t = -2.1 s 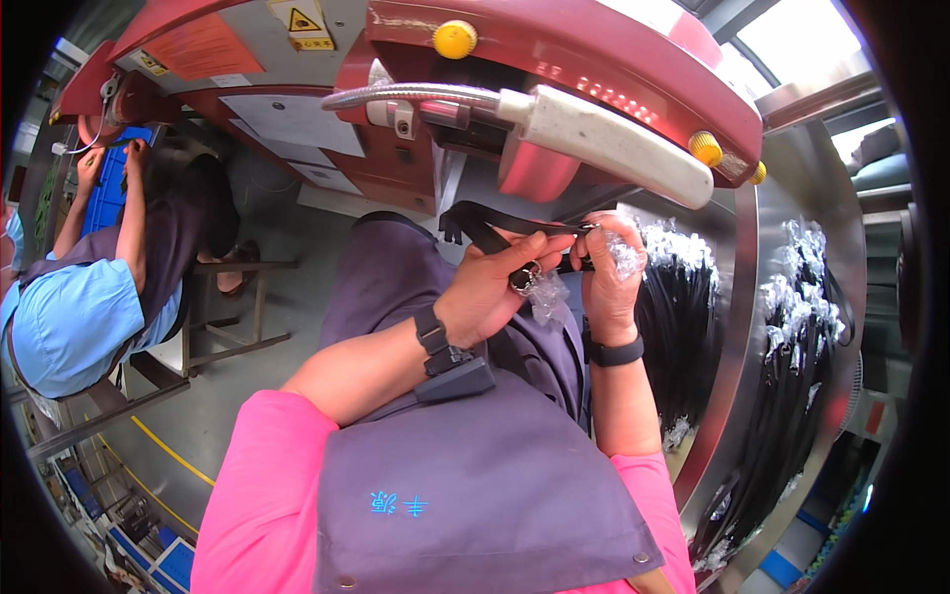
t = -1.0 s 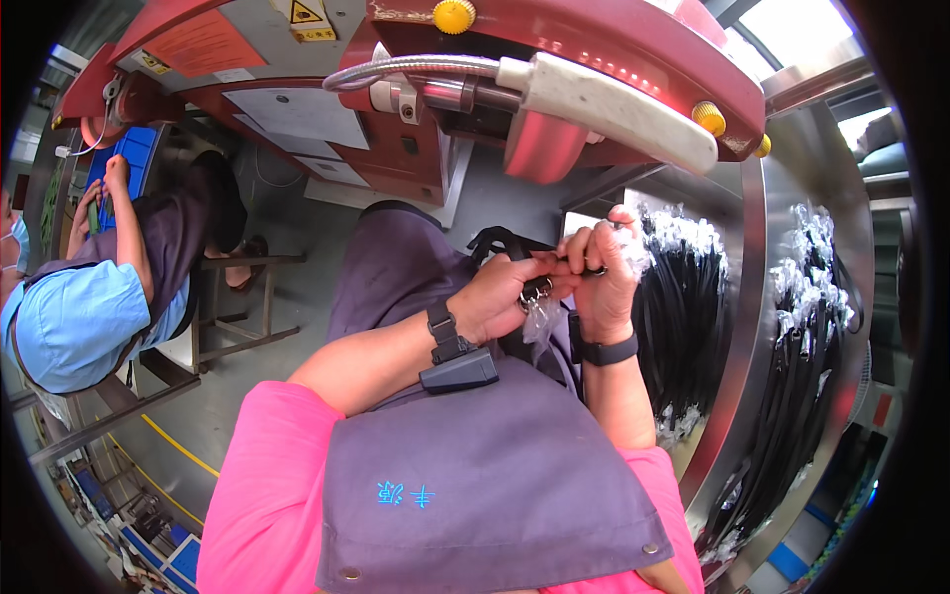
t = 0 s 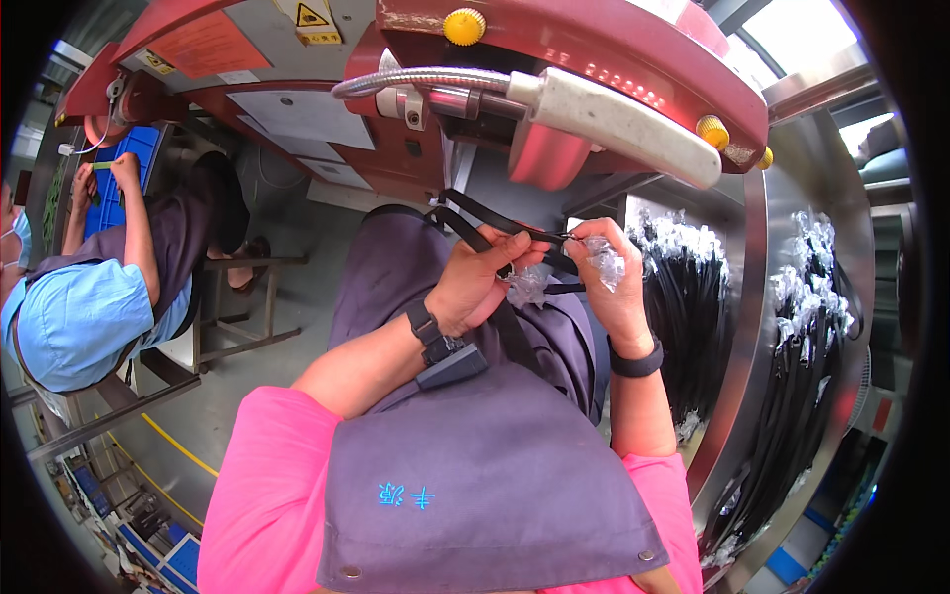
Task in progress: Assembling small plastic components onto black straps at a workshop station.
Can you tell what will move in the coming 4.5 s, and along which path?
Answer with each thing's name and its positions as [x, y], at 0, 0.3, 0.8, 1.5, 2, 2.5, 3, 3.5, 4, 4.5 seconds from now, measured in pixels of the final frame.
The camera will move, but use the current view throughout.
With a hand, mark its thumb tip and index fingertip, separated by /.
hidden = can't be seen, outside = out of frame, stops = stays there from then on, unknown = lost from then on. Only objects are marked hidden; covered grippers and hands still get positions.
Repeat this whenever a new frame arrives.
bunch of black straps with plastic-wrapped clasps: [522, 238] [528, 226] [527, 212] [524, 209] [538, 228] [540, 233] [536, 260] [572, 320] [569, 315] [554, 275]
left hand: [520, 234]/[529, 234] [523, 224]/[531, 230] [529, 209]/[545, 215] [530, 204]/[544, 205] [552, 234]/[568, 223] [547, 236]/[563, 225] [547, 263]/[563, 250] [582, 330]/[595, 323] [578, 323]/[590, 317] [556, 273]/[571, 271]
right hand: [568, 246]/[578, 239] [569, 225]/[576, 218] [576, 198]/[579, 199] [575, 191]/[576, 191] [601, 232]/[606, 225] [595, 241]/[604, 235] [593, 272]/[607, 266] [605, 350]/[622, 349] [601, 345]/[617, 343] [594, 293]/[601, 285]

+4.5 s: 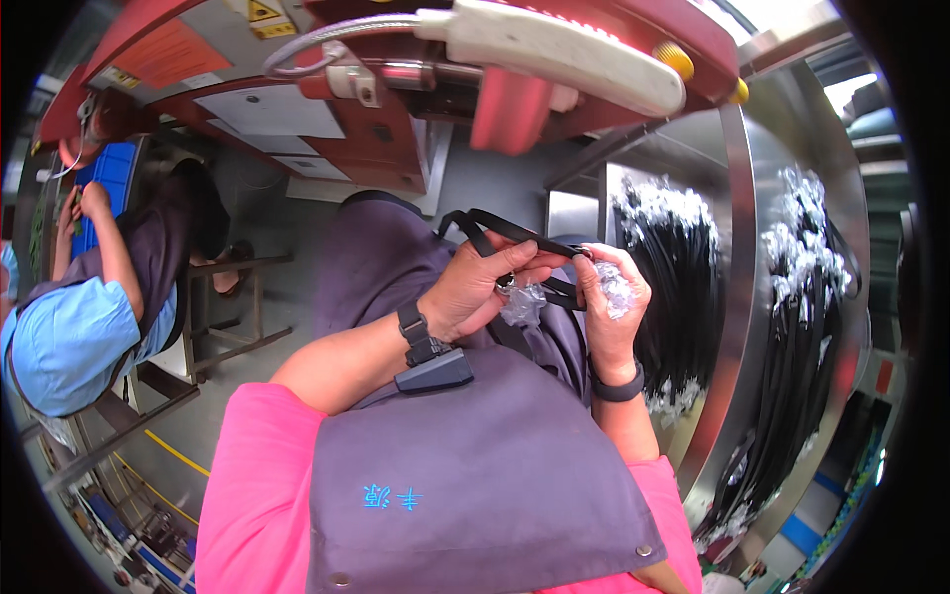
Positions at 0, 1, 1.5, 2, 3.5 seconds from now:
bunch of black straps with plastic-wrapped clasps: [531, 245] [492, 175] [493, 176] [496, 175] [493, 188]
left hand: [533, 243]/[548, 239] [491, 176]/[491, 190] [498, 174]/[513, 180] [497, 172]/[519, 175] [492, 189]/[504, 187]
right hand: [576, 261]/[582, 252] [544, 163]/[544, 159] [549, 156]/[549, 155] [547, 156]/[549, 152] [549, 179]/[555, 178]

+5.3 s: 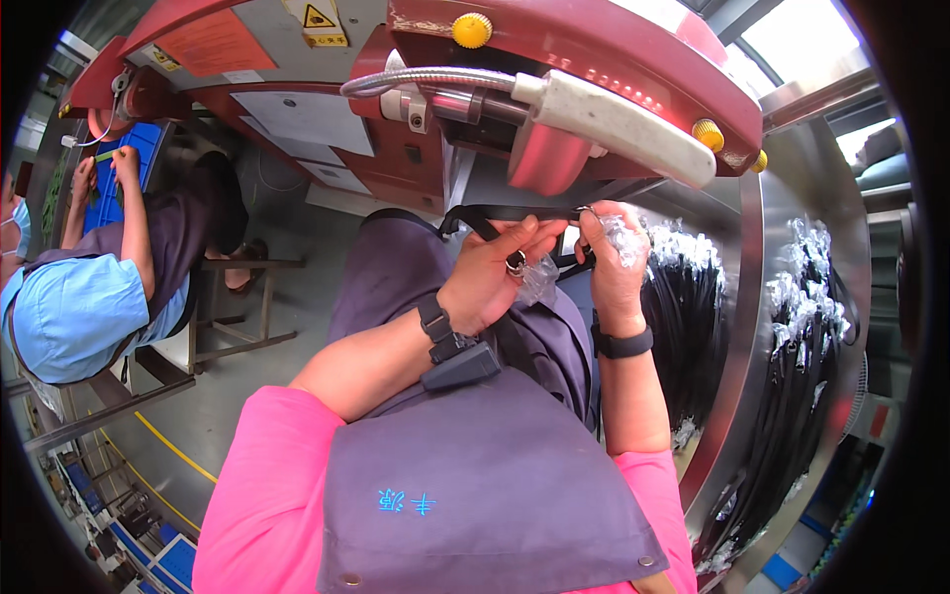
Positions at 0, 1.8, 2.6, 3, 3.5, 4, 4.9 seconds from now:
bunch of black straps with plastic-wrapped clasps: [527, 218] [569, 286] [521, 249] [528, 233] [525, 217] [525, 211] [540, 234]
left hand: [530, 219]/[541, 223] [510, 221]/[537, 232] [515, 243]/[526, 232] [521, 231]/[533, 224] [520, 212]/[536, 217] [523, 210]/[541, 211] [532, 214]/[558, 243]
right hand: [585, 213]/[590, 213] [622, 241]/[617, 245] [554, 265]/[562, 253] [565, 239]/[574, 230] [569, 204]/[568, 204] [567, 195]/[568, 196] [578, 236]/[582, 228]

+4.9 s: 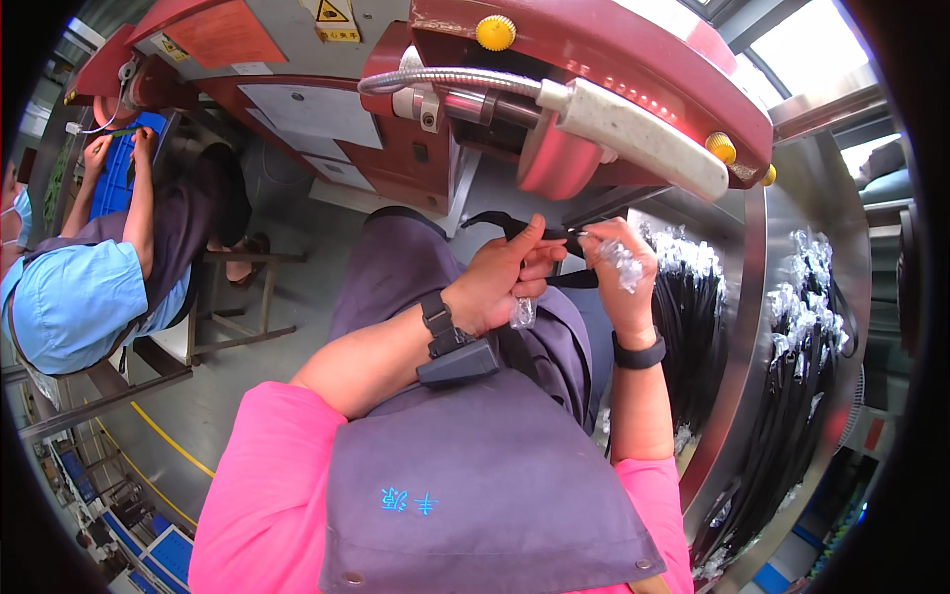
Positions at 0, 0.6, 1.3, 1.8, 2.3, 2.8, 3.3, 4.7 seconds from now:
bunch of black straps with plastic-wrapped clasps: [546, 238] [538, 245] [537, 222] [532, 216] [532, 214] [538, 215] [546, 224] [556, 244]
left hand: [539, 218]/[563, 247] [532, 238]/[545, 240] [534, 219]/[556, 229] [533, 211]/[554, 221] [531, 208]/[553, 217] [551, 214]/[568, 221] [542, 223]/[562, 232] [545, 238]/[555, 243]
right hand: [584, 241]/[588, 233] [574, 269]/[580, 250] [578, 216]/[582, 217] [577, 203]/[579, 204] [574, 199]/[577, 198] [594, 204]/[594, 202] [588, 222]/[589, 221] [607, 221]/[603, 217]

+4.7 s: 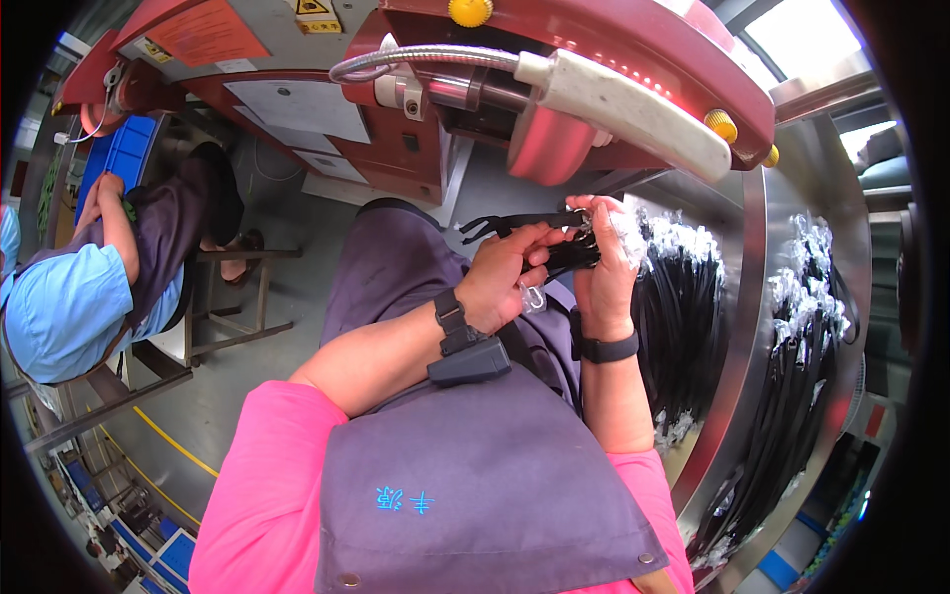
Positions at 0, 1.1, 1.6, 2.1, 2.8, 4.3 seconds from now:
bunch of black straps with plastic-wrapped clasps: [549, 230] [529, 233] [537, 223] [528, 203] [528, 198] [556, 239]
left hand: [538, 224]/[548, 230] [522, 231]/[534, 217] [523, 221]/[536, 211] [528, 207]/[544, 204] [530, 202]/[545, 200] [533, 230]/[548, 240]
right hand: [601, 206]/[596, 201] [552, 249]/[554, 227] [560, 225]/[568, 221] [570, 198]/[576, 195] [569, 186]/[572, 185] [576, 260]/[585, 241]

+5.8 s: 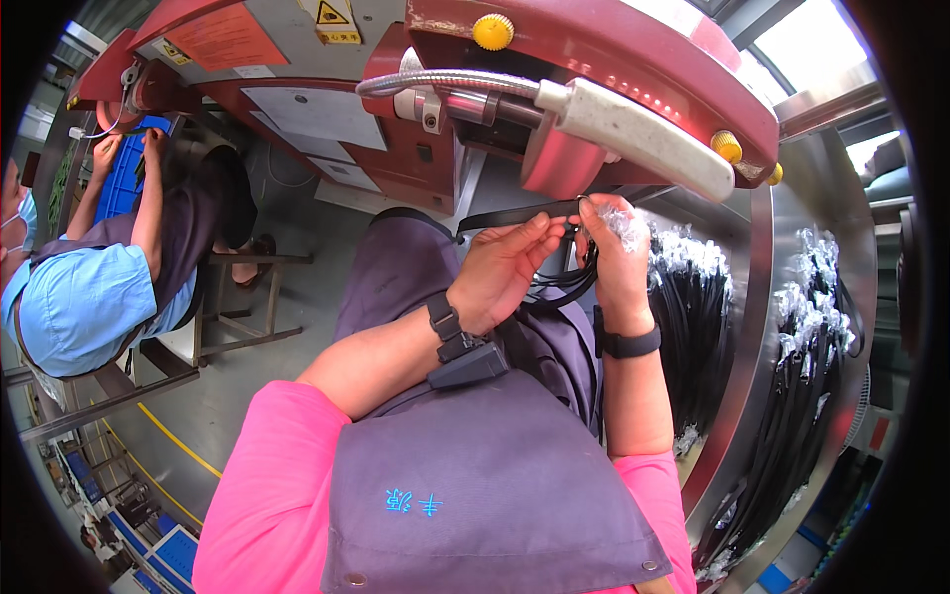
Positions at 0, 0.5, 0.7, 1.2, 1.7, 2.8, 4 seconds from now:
bunch of black straps with plastic-wrapped clasps: [543, 214] [540, 211] [544, 211] [574, 249] [602, 290] [666, 341] [594, 313]
left hand: [538, 218]/[552, 217] [537, 214]/[550, 215] [543, 214]/[557, 212] [574, 266]/[591, 270] [583, 295]/[613, 270] [601, 368]/[617, 338] [399, 338]/[401, 331]
right hand: [584, 202]/[584, 201] [583, 200]/[582, 197] [591, 199]/[590, 196] [625, 265]/[628, 249] [624, 291]/[636, 279] [814, 363]/[808, 351] [791, 278]/[781, 279]

